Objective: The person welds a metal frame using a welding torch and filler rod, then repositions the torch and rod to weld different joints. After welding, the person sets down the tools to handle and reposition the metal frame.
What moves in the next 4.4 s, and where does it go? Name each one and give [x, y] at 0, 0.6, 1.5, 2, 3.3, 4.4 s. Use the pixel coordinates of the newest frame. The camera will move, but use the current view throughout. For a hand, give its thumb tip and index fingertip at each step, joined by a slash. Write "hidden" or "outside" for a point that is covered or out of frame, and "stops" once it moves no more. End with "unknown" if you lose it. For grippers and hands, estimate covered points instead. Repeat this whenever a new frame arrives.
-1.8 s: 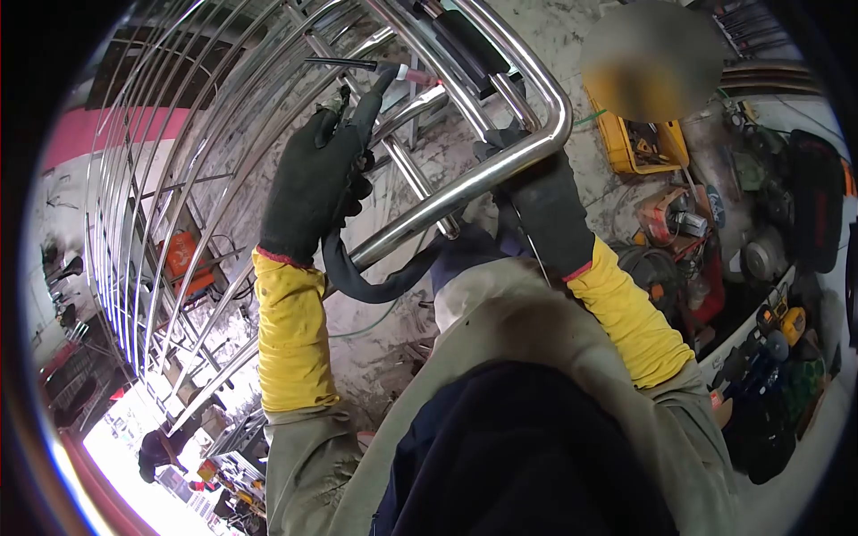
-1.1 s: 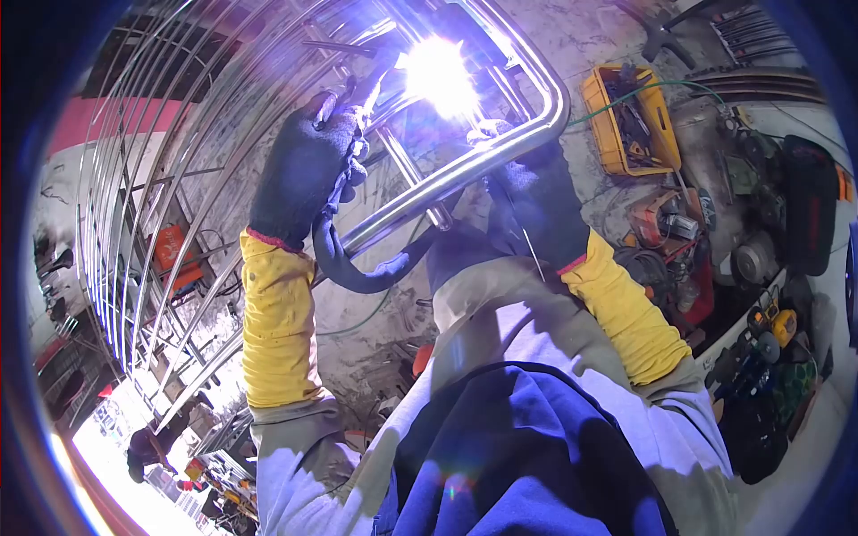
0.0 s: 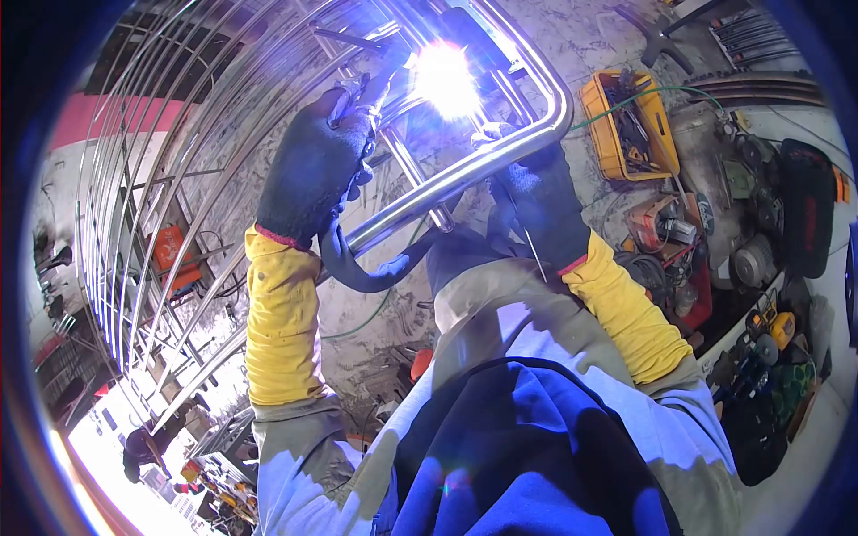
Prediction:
left hand: [368, 109]/[371, 114] [374, 110]/[367, 114] [373, 114]/[368, 119] [368, 113]/[365, 123] [369, 112]/[366, 96] [370, 115]/[367, 127]

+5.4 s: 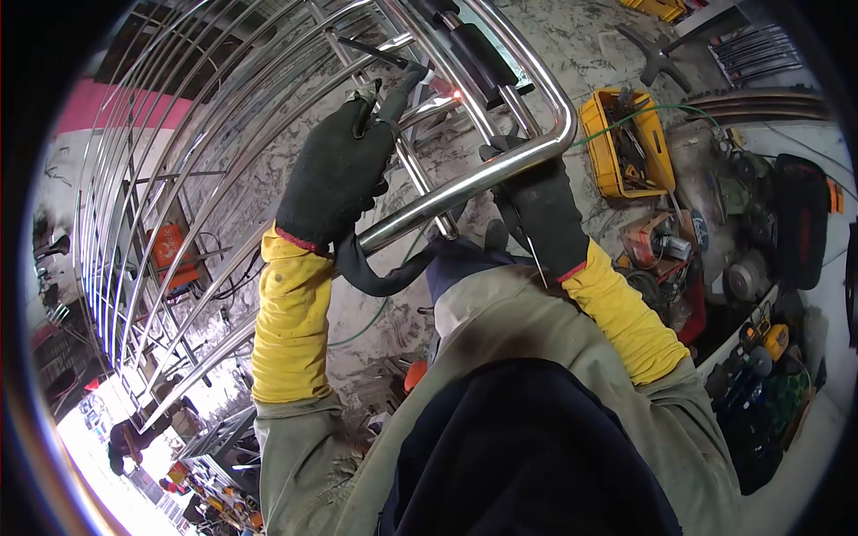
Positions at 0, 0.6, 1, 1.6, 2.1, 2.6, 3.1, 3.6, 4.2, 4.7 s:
TIG welding torch with pink nozzle: [394, 105] [394, 104] [392, 102] [397, 104] [400, 105] [400, 103] [399, 105] [399, 108] [400, 106] [386, 88]
thin metal filler rod: [521, 224] [524, 225] [523, 227] [523, 229] [523, 229] [523, 228] [523, 229] [522, 228] [576, 219] [649, 149]
left hand: [391, 124]/[385, 134] [392, 121]/[383, 137] [395, 121]/[382, 133] [396, 126]/[389, 128] [399, 128]/[387, 133] [401, 125]/[388, 133] [395, 129]/[387, 137] [398, 122]/[392, 107] [399, 130]/[388, 137] [378, 112]/[376, 117]
right hand: [502, 188]/[484, 155] [504, 193]/[484, 150] [504, 191]/[484, 154] [501, 191]/[484, 153] [503, 192]/[484, 150] [500, 190]/[484, 147] [501, 190]/[484, 150] [501, 184]/[491, 152] [541, 184]/[527, 161] [659, 163]/[652, 145]

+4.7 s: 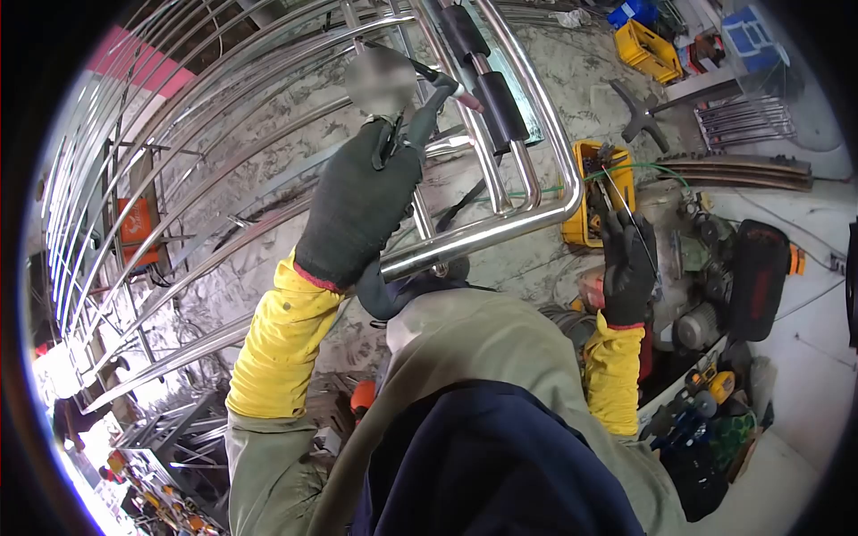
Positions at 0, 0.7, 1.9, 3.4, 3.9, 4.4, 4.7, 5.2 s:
TIG welding torch with pink nozzle: [422, 125] [318, 152] [534, 332] [503, 197] [505, 213] [503, 212] [500, 213] [496, 214]
thin metal filler rod: [630, 217] [583, 105] [549, 35] [422, 5] [423, 39] [424, 42] [422, 46] [420, 50]
left hand: [413, 148]/[403, 150] [337, 207]/[332, 194] [555, 362]/[536, 347] [557, 219]/[536, 214] [541, 230]/[529, 226] [539, 232]/[526, 227] [530, 235]/[516, 232] [531, 235]/[507, 238]
right hand: [637, 231]/[633, 213] [613, 106]/[590, 96] [529, 75]/[491, 65] [422, 44]/[409, 65] [451, 88]/[444, 103] stops

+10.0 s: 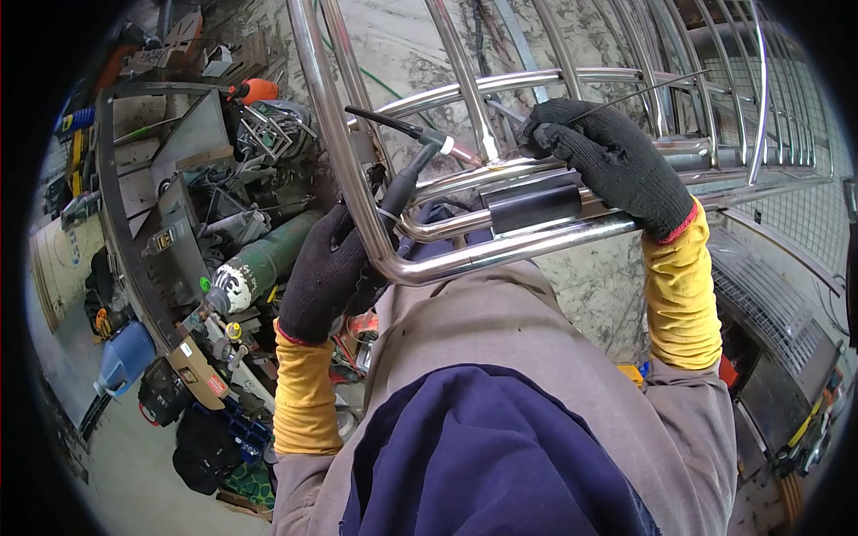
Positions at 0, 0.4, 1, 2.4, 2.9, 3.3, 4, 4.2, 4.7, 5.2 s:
thin metal filler rod: [601, 106] [600, 106] [601, 107] [620, 92] [632, 90] stops
left hand: [377, 229]/[379, 198] [380, 234]/[382, 212] [388, 265]/[382, 224] [388, 262]/[393, 212] [378, 222]/[385, 214] [380, 238]/[388, 215] [391, 271]/[387, 225] [391, 262]/[386, 226] [386, 248]/[391, 232] [411, 275]/[394, 241]
right hand: [548, 139]/[534, 122] [547, 137]/[533, 122] [550, 139]/[537, 120] [564, 115]/[545, 106] [571, 102]/[555, 91] [566, 105]/[551, 96] [570, 104]/[554, 93] [569, 104]/[552, 94] [564, 107]/[549, 99] [571, 103]/[553, 93]

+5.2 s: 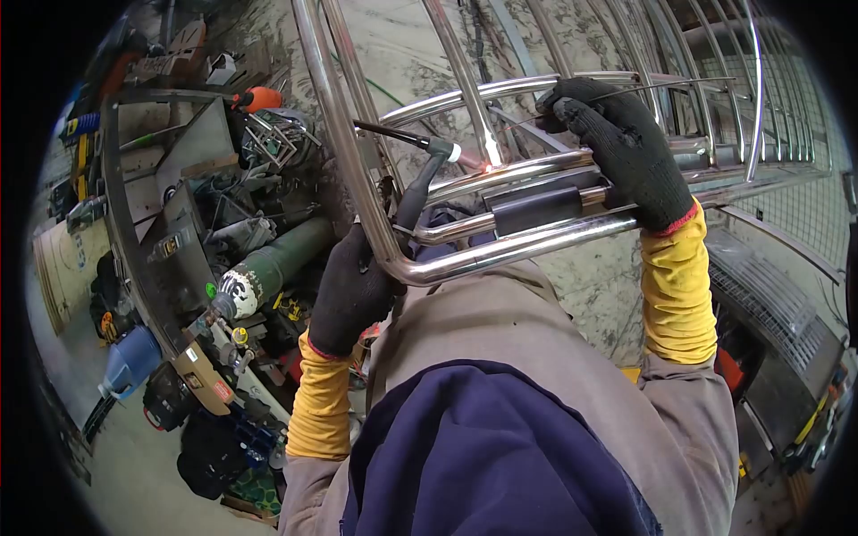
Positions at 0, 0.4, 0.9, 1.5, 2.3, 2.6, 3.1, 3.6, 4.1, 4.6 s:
TIG welding torch with pink nozzle: [413, 201] [413, 200] [414, 201] [407, 195] [419, 209] [453, 242] [427, 304] [249, 337] [493, 146] [489, 142]
thin metal filler rod: [625, 91] [627, 90] [641, 88] [659, 89] [651, 61] [662, 66] [665, 72] [709, 204] hidden hidden
left hand: [417, 277]/[399, 244] [396, 248]/[396, 239] [401, 257]/[403, 245] [389, 242]/[394, 232] [387, 245]/[394, 221] [421, 277]/[431, 267] [419, 350]/[414, 306] [275, 386]/[309, 361] [469, 191]/[473, 164] [468, 195]/[467, 175]
right hand: [568, 106]/[551, 97] [568, 107]/[552, 99] [565, 107]/[547, 102] [587, 82]/[565, 74] [657, 78]/[644, 56] [663, 87]/[650, 57] [665, 67]/[630, 43] [713, 210]/[670, 175] [577, 299]/[577, 299] [506, 334]/[508, 331]

